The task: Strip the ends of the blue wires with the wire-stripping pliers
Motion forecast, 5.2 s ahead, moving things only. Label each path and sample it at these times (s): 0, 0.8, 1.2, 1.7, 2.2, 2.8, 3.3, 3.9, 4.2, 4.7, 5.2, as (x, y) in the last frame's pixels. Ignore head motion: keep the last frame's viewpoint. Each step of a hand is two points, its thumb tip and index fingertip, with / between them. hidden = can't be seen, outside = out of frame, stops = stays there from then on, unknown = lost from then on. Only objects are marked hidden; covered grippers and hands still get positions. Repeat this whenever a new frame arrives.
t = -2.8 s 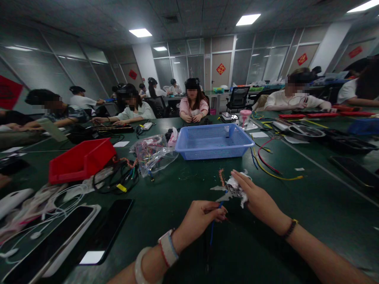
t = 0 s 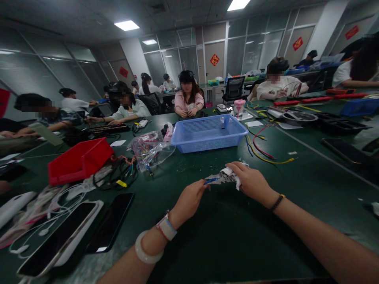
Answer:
blue wire with bare copper end: (205, 183) (209, 187) (208, 186) (209, 189) (207, 188) (208, 190) (210, 192) (208, 192) (209, 194) (211, 196) (212, 195)
left hand: (206, 185)/(210, 190) (210, 188)/(213, 192) (209, 188)/(212, 193) (211, 189)/(218, 194) (215, 190)/(219, 194) (214, 190)/(218, 193) (217, 191)/(221, 196) (215, 187)/(219, 195) (216, 189)/(220, 197) (218, 192)/(222, 200) (216, 193)/(218, 202)
right hand: (238, 177)/(226, 166) (243, 174)/(228, 164) (238, 175)/(230, 168) (241, 174)/(232, 167) (242, 181)/(227, 163) (242, 179)/(228, 169) (241, 174)/(234, 172) (244, 178)/(228, 164) (241, 175)/(232, 169) (242, 176)/(230, 168) (239, 181)/(225, 169)

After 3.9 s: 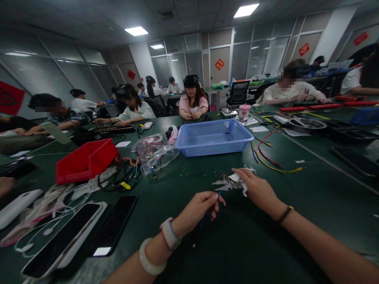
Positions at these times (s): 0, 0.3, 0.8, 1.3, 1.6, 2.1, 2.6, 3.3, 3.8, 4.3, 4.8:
blue wire with bare copper end: (213, 200) (214, 201) (216, 204) (218, 202) (219, 202) (219, 205) (221, 216) (221, 214) (222, 214) stops
wire-stripping pliers wrapped in tissue: (233, 182) (234, 185) (235, 185) (235, 188) (236, 189) (238, 190) (233, 189) (231, 187) (230, 189) stops
left hand: (221, 195)/(225, 203) (221, 196)/(225, 206) (224, 200)/(228, 208) (222, 201)/(224, 211) (222, 200)/(224, 210) (223, 203)/(226, 213) (228, 213)/(233, 215) (229, 212)/(232, 211) (229, 212)/(232, 210) (229, 214)/(233, 212) (230, 218)/(235, 216)
right hand: (250, 185)/(234, 170) (247, 182)/(237, 175) (248, 184)/(235, 174) (244, 189)/(230, 176) (245, 190)/(230, 178) (245, 185)/(238, 181) (247, 186)/(232, 175) (244, 194)/(228, 174) (241, 196)/(226, 177) (242, 194)/(226, 175) (243, 194)/(229, 180)

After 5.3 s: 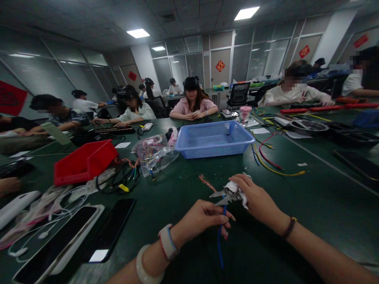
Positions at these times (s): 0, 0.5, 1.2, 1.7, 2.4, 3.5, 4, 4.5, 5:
blue wire with bare copper end: (223, 220) (222, 215) (230, 203) (230, 208) (214, 201) (216, 199) (208, 191) (204, 192) (208, 197)
wire-stripping pliers wrapped in tissue: (232, 193) (230, 194) (243, 208) (249, 208) (258, 178) (233, 140) (240, 142) (249, 166) (233, 183)
left hand: (231, 222)/(234, 220) (228, 218)/(232, 218) (226, 226)/(231, 226) (224, 216)/(231, 226) (218, 201)/(221, 206) (217, 200)/(223, 207) (210, 190)/(215, 197) (205, 185)/(208, 190) (211, 191)/(213, 196)
right hand: (246, 197)/(230, 181) (247, 194)/(231, 184) (259, 197)/(241, 190) (260, 192)/(246, 189) (268, 176)/(263, 170) (234, 142)/(235, 151) (235, 150)/(235, 153) (255, 172)/(248, 160) (247, 189)/(233, 176)

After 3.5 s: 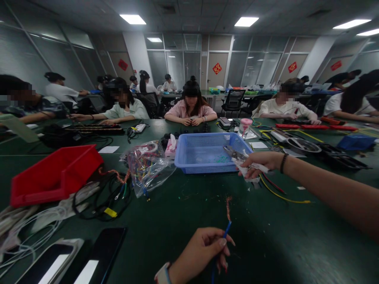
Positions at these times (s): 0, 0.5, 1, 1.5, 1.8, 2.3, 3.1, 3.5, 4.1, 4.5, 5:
blue wire with bare copper end: (226, 234) (216, 225) (212, 226) (217, 233) (219, 236) (219, 235) (218, 232) (222, 228) (218, 222) (211, 216) (213, 217)
wire-stripping pliers wrapped in tissue: (241, 162) (250, 167) (255, 189) (238, 207) (236, 212) (237, 210) (241, 224) (251, 238) (247, 245) (243, 244) (247, 208)
left hand: (228, 240)/(233, 244) (220, 226)/(223, 231) (214, 219)/(216, 222) (221, 226)/(222, 231) (223, 228)/(225, 235) (224, 229)/(223, 232) (225, 232)/(225, 235) (223, 237)/(230, 239) (218, 229)/(224, 232) (211, 222)/(216, 224) (212, 223)/(214, 223)
right hand: (242, 164)/(242, 174) (245, 176)/(243, 177) (261, 198)/(254, 183) (253, 216)/(237, 199) (249, 219)/(235, 207) (252, 220)/(237, 209) (243, 232)/(242, 236) (258, 266)/(261, 264) (251, 274)/(248, 277) (248, 271)/(234, 270) (264, 219)/(248, 201)

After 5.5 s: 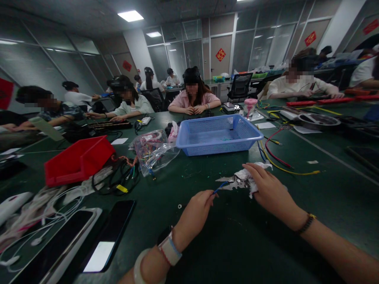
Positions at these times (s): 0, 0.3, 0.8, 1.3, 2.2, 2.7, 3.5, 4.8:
blue wire with bare copper end: (216, 191) (218, 193) (219, 193) (220, 194) (220, 197) stops
wire-stripping pliers wrapped in tissue: (242, 180) (241, 182) (239, 185) (240, 186) (242, 187) (243, 189) (242, 185) (242, 186)
left hand: (212, 196)/(217, 200) (214, 199)/(219, 202) (214, 199)/(219, 205) (215, 200)/(221, 205) (217, 202)/(223, 204) (217, 203)/(221, 211) (218, 202)/(225, 207) (218, 202)/(223, 207)
right hand: (258, 185)/(243, 166) (259, 187)/(243, 168) (259, 189)/(241, 169) (256, 185)/(244, 172) (255, 182)/(246, 172) (255, 185)/(246, 178) (258, 182)/(246, 172) (258, 181)/(244, 173)

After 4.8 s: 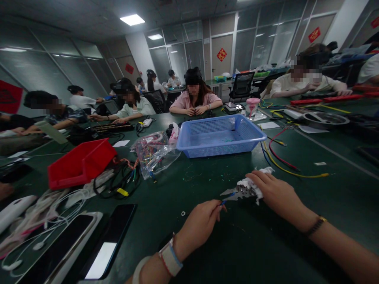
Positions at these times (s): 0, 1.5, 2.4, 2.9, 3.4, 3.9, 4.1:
blue wire with bare copper end: (222, 203) (229, 221) (233, 229) (230, 221) (221, 206) (213, 200) (212, 200)
wire-stripping pliers wrapped in tissue: (245, 189) (240, 192) (238, 197) (249, 186) (251, 133) (244, 150) (248, 148)
left hand: (220, 207)/(226, 213) (238, 227)/(238, 225) (244, 234)/(235, 233) (238, 227)/(240, 225) (225, 204)/(229, 201) (214, 192)/(218, 189) (213, 192)/(218, 189)
right hand: (263, 185)/(248, 176) (262, 192)/(240, 173) (250, 188)/(246, 186) (258, 184)/(250, 181) (248, 148)/(248, 146) (239, 153)/(233, 154) (241, 157)/(236, 156)

